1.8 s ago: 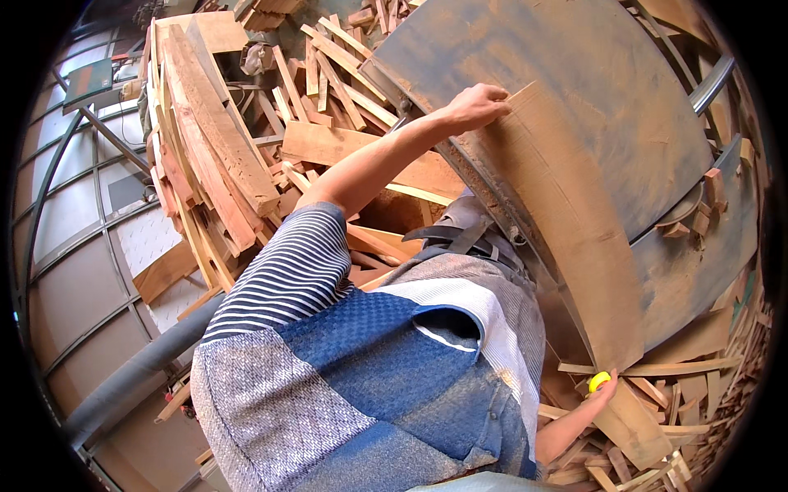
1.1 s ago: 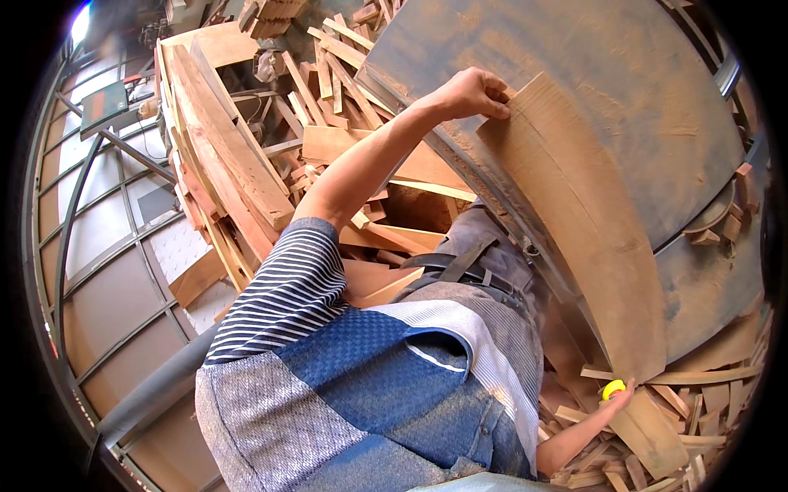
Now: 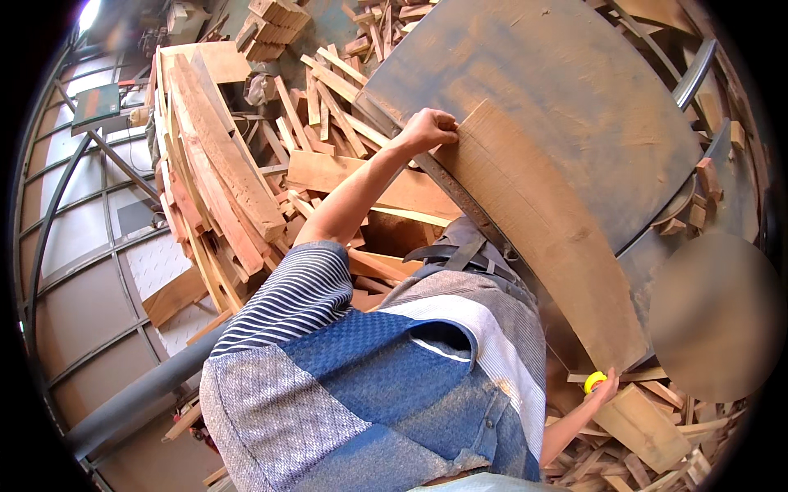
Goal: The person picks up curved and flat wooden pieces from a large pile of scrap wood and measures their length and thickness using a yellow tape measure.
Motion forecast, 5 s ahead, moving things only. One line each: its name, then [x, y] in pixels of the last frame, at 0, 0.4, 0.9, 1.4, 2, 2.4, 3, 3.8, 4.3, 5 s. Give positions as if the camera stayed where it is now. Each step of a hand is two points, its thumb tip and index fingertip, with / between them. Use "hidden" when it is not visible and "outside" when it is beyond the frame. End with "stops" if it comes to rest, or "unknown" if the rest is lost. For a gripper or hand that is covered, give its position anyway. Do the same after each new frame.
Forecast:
wide wooden plank: [554, 228] [562, 234] [566, 244] [566, 244] [566, 244] [566, 244] [566, 244] [571, 252] [554, 226] [561, 249]
yellow tape measure: [596, 383] [591, 379] [540, 333] [541, 327] [611, 326] [609, 323] [608, 324] [594, 393] [596, 359] [539, 317]
left hand: [454, 138]/[452, 125] [451, 131]/[447, 124] [547, 314]/[554, 306] [543, 293]/[547, 284] [480, 99]/[470, 105] [479, 97]/[466, 104] [477, 95]/[467, 101] [487, 145]/[480, 122] [456, 118]/[437, 95] [554, 277]/[561, 264]
right hand: [615, 369]/[615, 369] [611, 369]/[619, 377] [572, 301]/[579, 276] [543, 294]/[550, 268] [629, 310]/[628, 315] [628, 308]/[627, 313] [625, 307]/[625, 310] [607, 388]/[613, 389] [613, 352]/[610, 351] [552, 290]/[549, 293]

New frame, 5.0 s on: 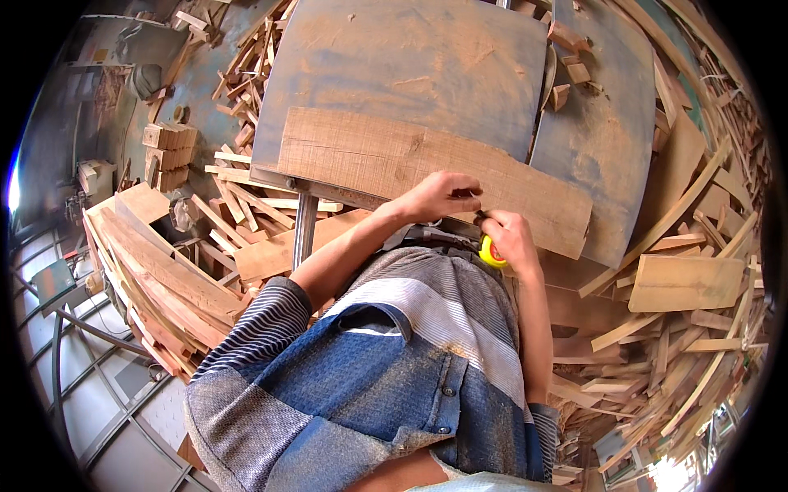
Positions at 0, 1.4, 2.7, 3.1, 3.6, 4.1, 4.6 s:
wide wooden plank: [437, 166] [437, 166] [437, 166] [459, 175] [451, 172] [452, 157] [464, 84]
yellow tape measure: [492, 251] [568, 225] [542, 293] [567, 271] [554, 268] [558, 263] [578, 200]
grey metal sliding saw table: [406, 86] [406, 86] [406, 86] [406, 86] [406, 86] [415, 79] [426, 30]
left hand: [476, 206]/[477, 194] [290, 113]/[287, 121] [429, 201]/[435, 163] [426, 220]/[436, 185] [418, 216]/[419, 180] [410, 195]/[418, 177] [437, 135]/[437, 104]
right hand: [485, 219]/[486, 225] [573, 201]/[579, 207] [546, 268]/[547, 267] [582, 245]/[582, 248] [568, 237]/[567, 244] [568, 232]/[571, 245] [589, 166]/[591, 177]

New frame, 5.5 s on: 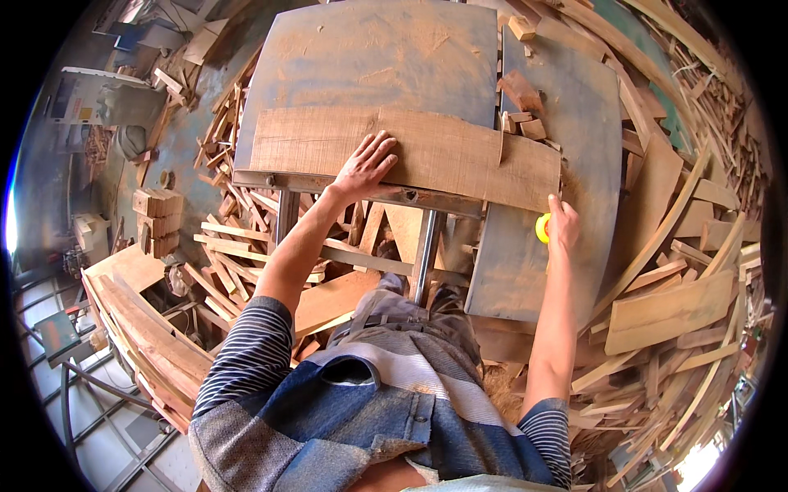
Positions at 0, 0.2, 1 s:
wide wooden plank: [409, 149] [408, 140] [396, 118]
yellow tape measure: [544, 228] [545, 218] [556, 195]
grey metal sliding saw table: [376, 84] [374, 76] [378, 62]
left hand: [397, 188]/[393, 154] [399, 179]/[393, 147] [398, 102]/[386, 81]
right hand: [553, 196]/[554, 208] [554, 186]/[554, 204] [559, 164]/[572, 159]

